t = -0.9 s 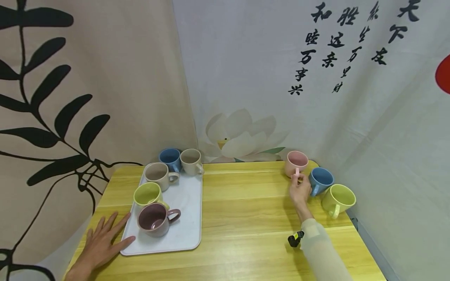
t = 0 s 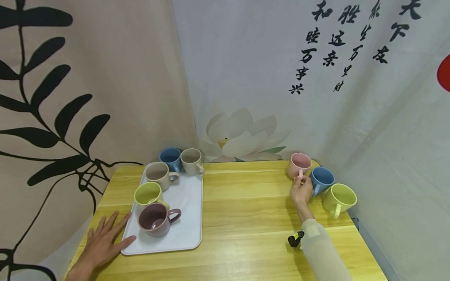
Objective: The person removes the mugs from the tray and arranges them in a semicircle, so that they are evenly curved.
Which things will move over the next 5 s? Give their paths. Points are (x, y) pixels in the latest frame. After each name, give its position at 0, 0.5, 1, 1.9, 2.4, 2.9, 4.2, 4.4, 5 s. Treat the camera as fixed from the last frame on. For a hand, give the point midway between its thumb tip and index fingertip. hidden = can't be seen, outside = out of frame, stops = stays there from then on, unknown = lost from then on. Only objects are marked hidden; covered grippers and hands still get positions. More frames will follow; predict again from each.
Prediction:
right hand: (295, 176) (295, 179) (296, 180) (295, 180) (294, 180) (291, 180) (221, 172) (214, 171) (201, 170)

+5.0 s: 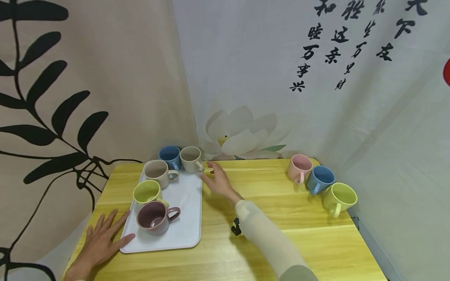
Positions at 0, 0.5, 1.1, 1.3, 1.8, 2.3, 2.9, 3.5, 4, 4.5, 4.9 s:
light gray mug: (191, 158) (191, 158) (191, 158) (191, 159) (193, 160) (198, 160) (210, 158) (230, 159) (249, 162) (264, 163) (272, 161)
right hand: (200, 168) (193, 168) (194, 170) (194, 170) (195, 173) (200, 174) (211, 174) (231, 176) (249, 179) (263, 179) (270, 176)

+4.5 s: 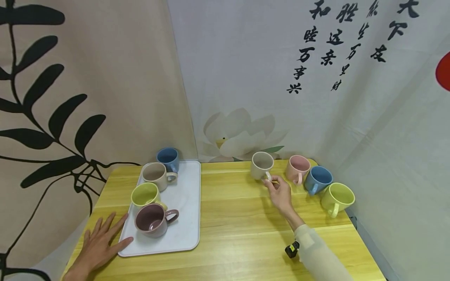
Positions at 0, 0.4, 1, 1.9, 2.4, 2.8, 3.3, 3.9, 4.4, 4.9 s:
light gray mug: (262, 165) (270, 162) (275, 161) (277, 162) stops
right hand: (261, 180) (268, 177) (272, 174) stops

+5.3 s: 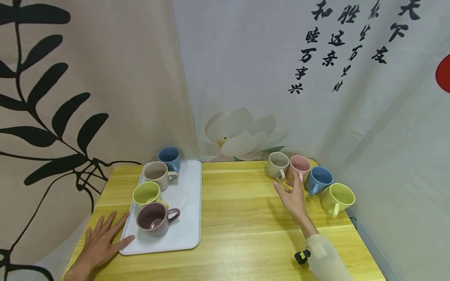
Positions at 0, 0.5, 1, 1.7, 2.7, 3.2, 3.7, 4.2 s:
right hand: (279, 175) (265, 179) (230, 190) (190, 204) (171, 214) (168, 214) stops

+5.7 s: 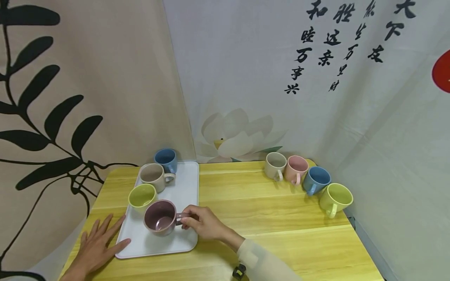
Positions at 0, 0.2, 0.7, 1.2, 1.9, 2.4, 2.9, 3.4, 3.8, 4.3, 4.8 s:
dark purple mug: (161, 217) (168, 212) (186, 201) (205, 188) (230, 171) (243, 166) (250, 166) (253, 167) (255, 168) stops
right hand: (177, 221) (184, 217) (200, 209) (216, 200) (236, 185) (246, 179) (252, 178) (255, 179) stops

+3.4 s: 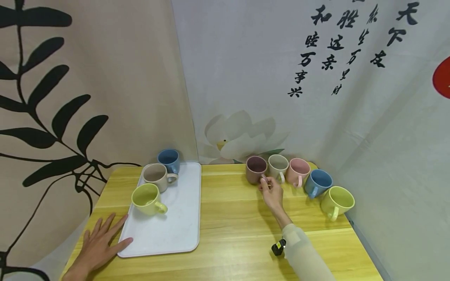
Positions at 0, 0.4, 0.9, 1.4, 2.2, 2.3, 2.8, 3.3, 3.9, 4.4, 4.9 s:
right hand: (257, 180) (259, 181) (260, 182) (260, 182) (260, 183) (260, 183) (265, 185) (269, 184) (251, 184) (224, 190) (196, 201)

